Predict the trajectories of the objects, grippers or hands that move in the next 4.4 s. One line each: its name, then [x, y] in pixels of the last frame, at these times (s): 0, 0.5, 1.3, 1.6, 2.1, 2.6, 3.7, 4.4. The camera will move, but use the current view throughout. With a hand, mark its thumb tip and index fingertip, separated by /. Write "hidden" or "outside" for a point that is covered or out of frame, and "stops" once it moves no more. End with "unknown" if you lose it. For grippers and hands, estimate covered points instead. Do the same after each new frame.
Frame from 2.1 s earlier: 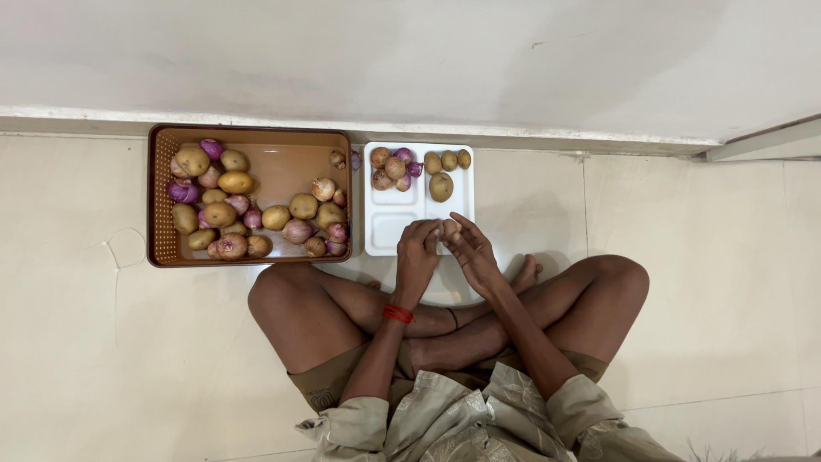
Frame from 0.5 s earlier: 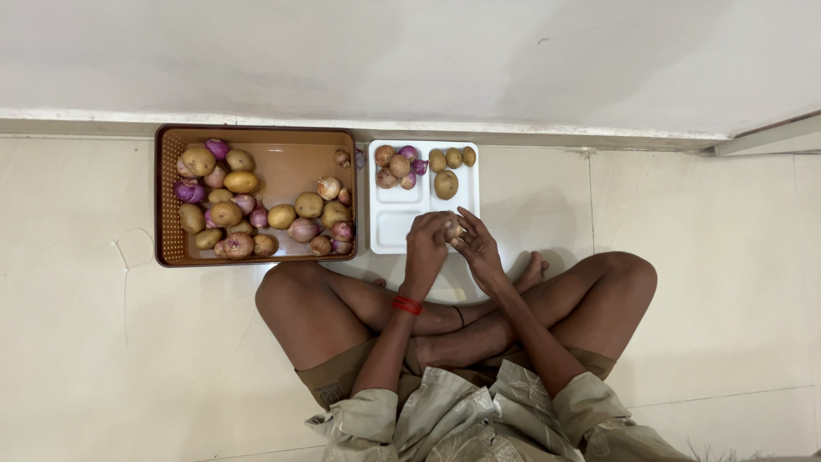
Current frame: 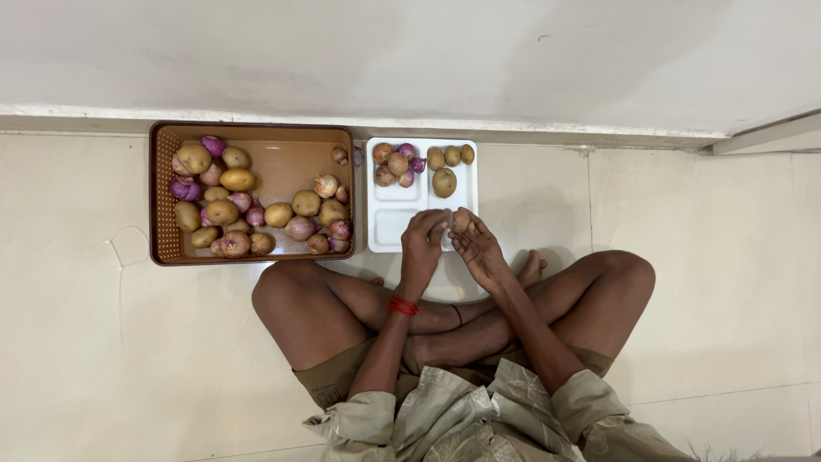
left hand: [441, 225]/[445, 213] [440, 234]/[452, 216] [447, 240]/[452, 225] [449, 249]/[457, 228] [447, 235]/[452, 224] [441, 237]/[449, 225] [454, 244]/[461, 222] [449, 239]/[457, 218]
right hand: [472, 224]/[461, 214] [460, 232]/[456, 213] [449, 243]/[449, 221] [453, 245]/[451, 221] [450, 242]/[451, 221] [467, 226]/[458, 215] stops

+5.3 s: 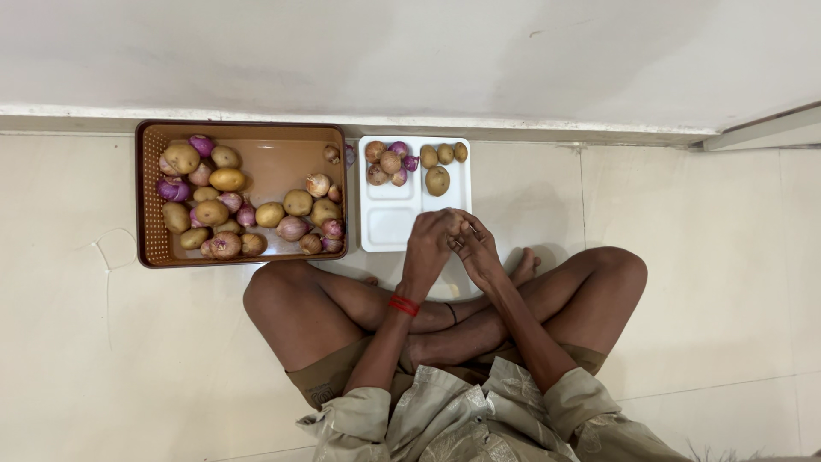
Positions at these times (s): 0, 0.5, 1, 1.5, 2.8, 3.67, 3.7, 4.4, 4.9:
right hand: [465, 222]/[453, 212] [465, 224]/[458, 212] [454, 234]/[456, 212] [452, 238]/[459, 213] [468, 221]/[453, 214] stops

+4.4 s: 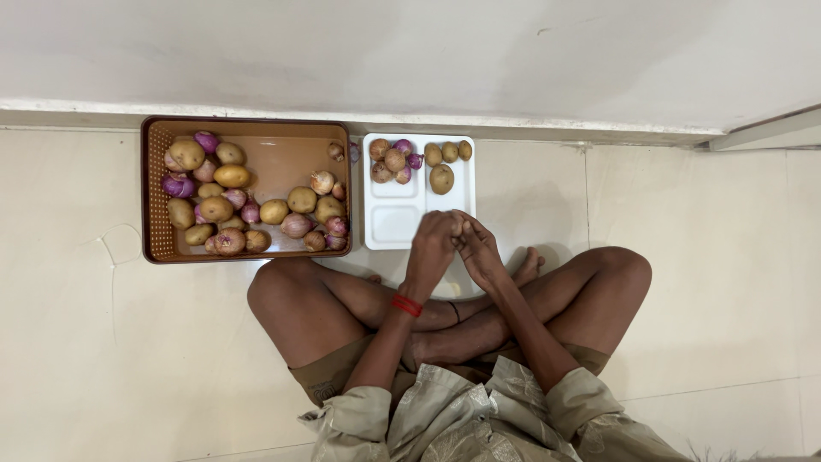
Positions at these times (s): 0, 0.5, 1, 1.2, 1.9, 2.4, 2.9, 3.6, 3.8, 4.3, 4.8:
left hand: [449, 230]/[456, 223] [442, 220]/[448, 214] [447, 235]/[456, 221] [455, 244]/[466, 224] [453, 231]/[459, 222] [449, 235]/[461, 217] [453, 239]/[466, 224] [447, 221]/[454, 217] [449, 224]/[453, 217] [458, 244]/[473, 225] [458, 241]/[474, 223]
right hand: [467, 220]/[452, 211] [468, 222]/[452, 211] [480, 214]/[457, 217] [478, 218]/[457, 219] [471, 217]/[453, 213] [471, 217]/[453, 211] [473, 217]/[459, 211] [472, 217]/[454, 213] [482, 212]/[461, 214] [476, 216]/[461, 215] [480, 219]/[462, 217]

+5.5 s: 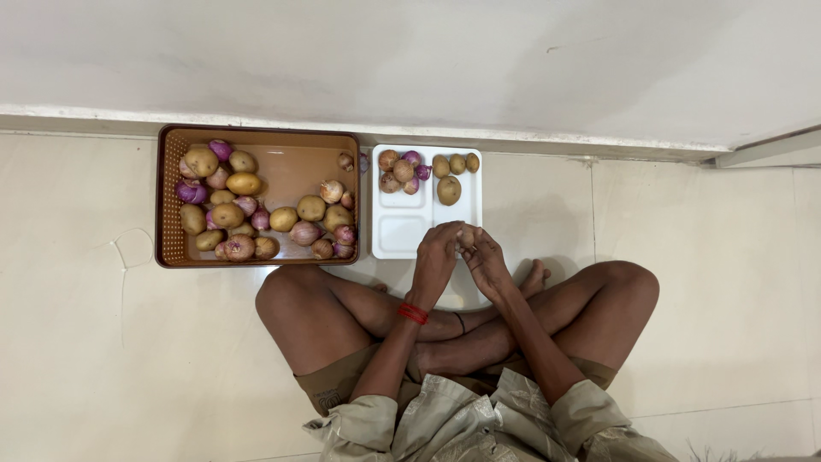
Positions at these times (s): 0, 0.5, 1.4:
small knife: [458, 245] [444, 240] [445, 230]

